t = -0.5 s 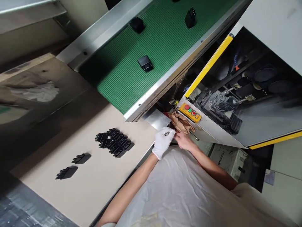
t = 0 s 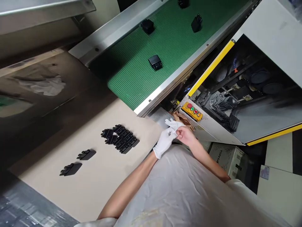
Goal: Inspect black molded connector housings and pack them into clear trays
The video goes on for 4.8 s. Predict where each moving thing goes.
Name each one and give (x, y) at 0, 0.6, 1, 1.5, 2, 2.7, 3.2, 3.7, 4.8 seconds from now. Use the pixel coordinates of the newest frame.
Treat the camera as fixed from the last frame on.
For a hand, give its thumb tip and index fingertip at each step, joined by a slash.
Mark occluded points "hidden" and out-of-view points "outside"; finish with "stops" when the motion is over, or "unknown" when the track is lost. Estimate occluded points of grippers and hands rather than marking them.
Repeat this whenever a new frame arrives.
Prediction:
black connector housing: hidden hidden hidden hidden hidden (187, 117) (159, 126) (157, 136) (170, 135)
black connector housing: hidden hidden hidden hidden hidden (200, 129) (177, 142) (178, 155) (189, 156)
left hand: (177, 134)/(174, 136) (188, 137)/(185, 138) (185, 132)/(186, 132) (186, 134)/(184, 135) (182, 152)/(178, 155) (155, 178)/(161, 182) (161, 136)/(164, 128) (162, 148)/(164, 142) (178, 146)/(178, 141)

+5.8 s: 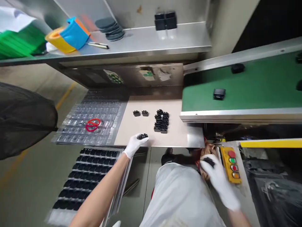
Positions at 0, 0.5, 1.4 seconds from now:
black connector housing: (143, 136) (168, 137) (147, 136)
black connector housing: (179, 145) (178, 137) (157, 136)
left hand: (151, 138)/(148, 136) (170, 140)/(170, 133) (173, 161)/(172, 154)

